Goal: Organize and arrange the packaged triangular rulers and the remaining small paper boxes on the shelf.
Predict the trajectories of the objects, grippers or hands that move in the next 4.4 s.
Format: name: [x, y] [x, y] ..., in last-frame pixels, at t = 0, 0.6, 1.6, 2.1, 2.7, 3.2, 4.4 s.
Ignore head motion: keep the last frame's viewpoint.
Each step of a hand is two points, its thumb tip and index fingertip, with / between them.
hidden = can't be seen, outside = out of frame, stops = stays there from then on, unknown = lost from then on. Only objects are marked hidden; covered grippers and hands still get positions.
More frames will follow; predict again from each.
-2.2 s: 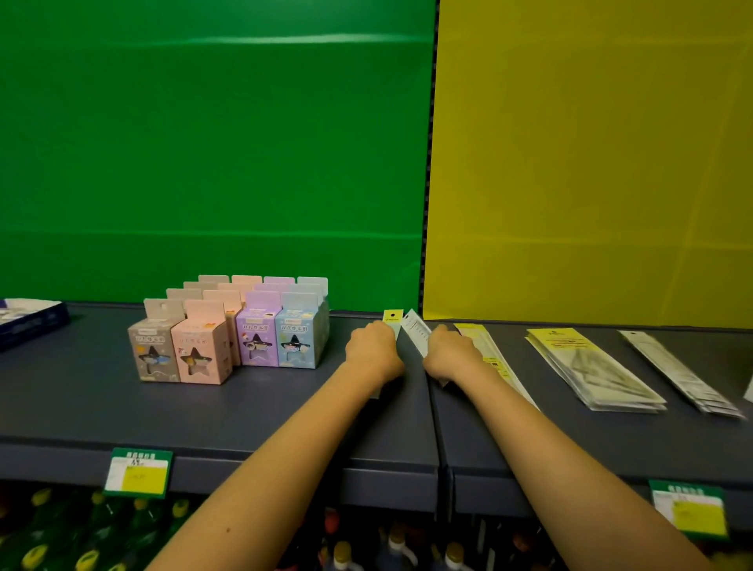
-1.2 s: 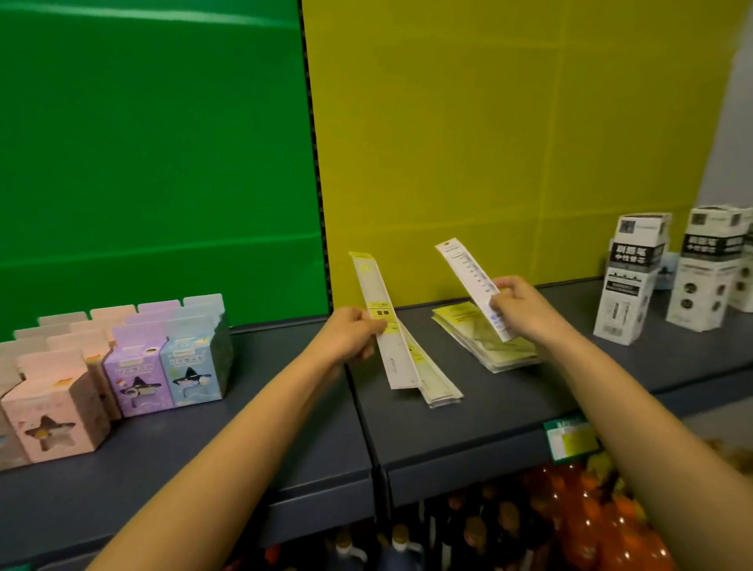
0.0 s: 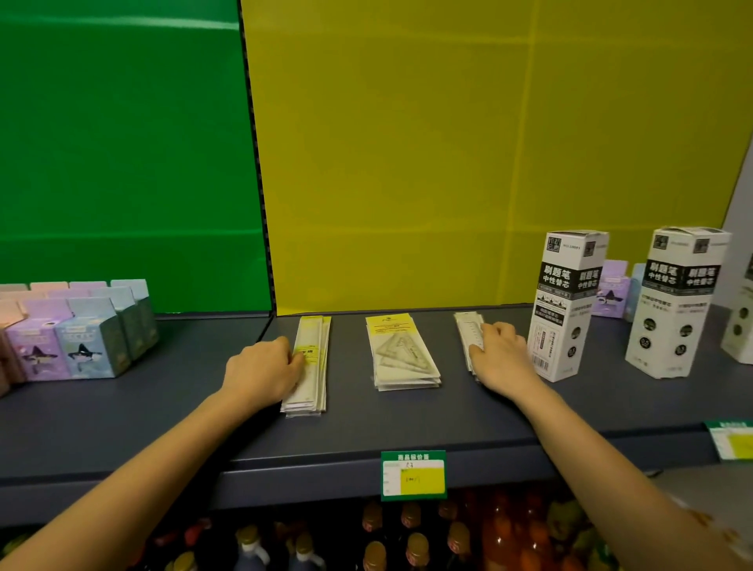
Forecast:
short ruler in white packet: [473, 341] [480, 346] [480, 346] [480, 346] [485, 347] [477, 347] [497, 353]
left hand: [302, 342]/[286, 357] [305, 335]/[309, 340] [322, 325]/[335, 307] [488, 319]/[473, 326] [482, 319]/[493, 327] [470, 300]/[469, 322] [630, 309]/[644, 302]
right hand: [475, 342]/[484, 323] [322, 327]/[328, 327] [374, 318]/[378, 308] [498, 337]/[488, 332] [491, 312]/[474, 325] [487, 321]/[478, 319] outside

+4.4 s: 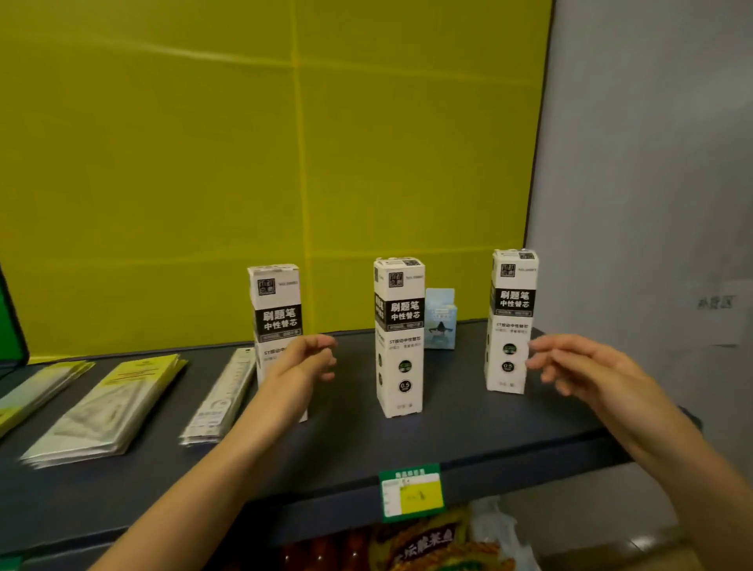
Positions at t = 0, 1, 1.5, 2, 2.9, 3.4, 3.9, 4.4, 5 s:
small purple box with star window: [406, 316] [406, 316] [405, 315] [339, 277] [333, 324] outside hidden outside outside
small blue box with star window: [440, 320] [440, 320] [476, 297] [516, 270] [591, 301] [330, 416] outside outside outside

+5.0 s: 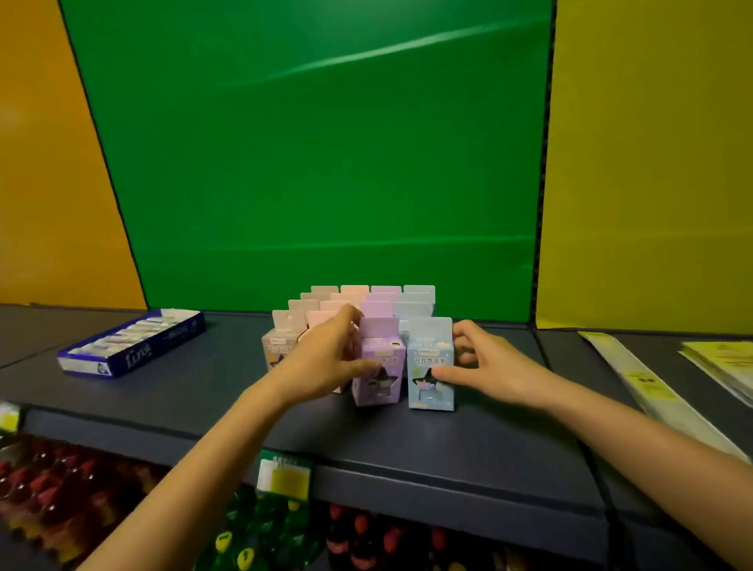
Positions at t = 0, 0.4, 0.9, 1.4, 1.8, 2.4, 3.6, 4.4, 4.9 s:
small blue box with star window: [431, 366] [421, 357] [411, 357] [411, 357] [411, 357] [411, 357] [411, 357] hidden hidden
left hand: [382, 364]/[367, 326] [373, 345]/[378, 299] [264, 300]/[254, 277] [264, 305]/[305, 321] [279, 299]/[316, 323] [279, 299]/[313, 323] outside outside unknown
right hand: [430, 369]/[436, 337] [421, 359]/[432, 328] [416, 322]/[431, 318] [439, 315]/[415, 326] [446, 296]/[402, 314] [444, 298]/[400, 313] unknown

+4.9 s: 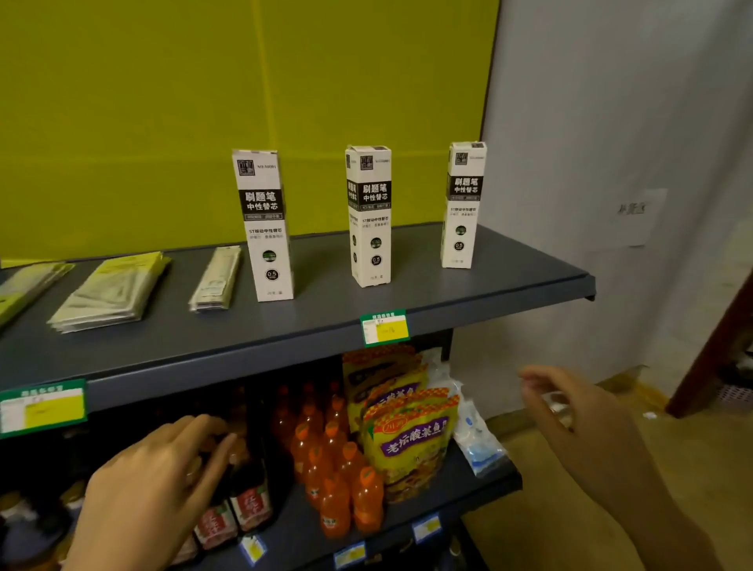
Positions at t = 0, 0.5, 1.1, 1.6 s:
tall white pen refill box: [264, 225] [264, 225] [266, 228] [320, 222]
tall white pen refill box: [462, 205] [462, 205] [463, 207] [420, 211]
left hand: [237, 440]/[230, 449] [285, 292]/[262, 282] [289, 273]/[243, 220] [338, 260]/[331, 227]
right hand: [509, 391]/[513, 375] [508, 255]/[500, 237] [457, 252]/[454, 224] [417, 257]/[412, 226]

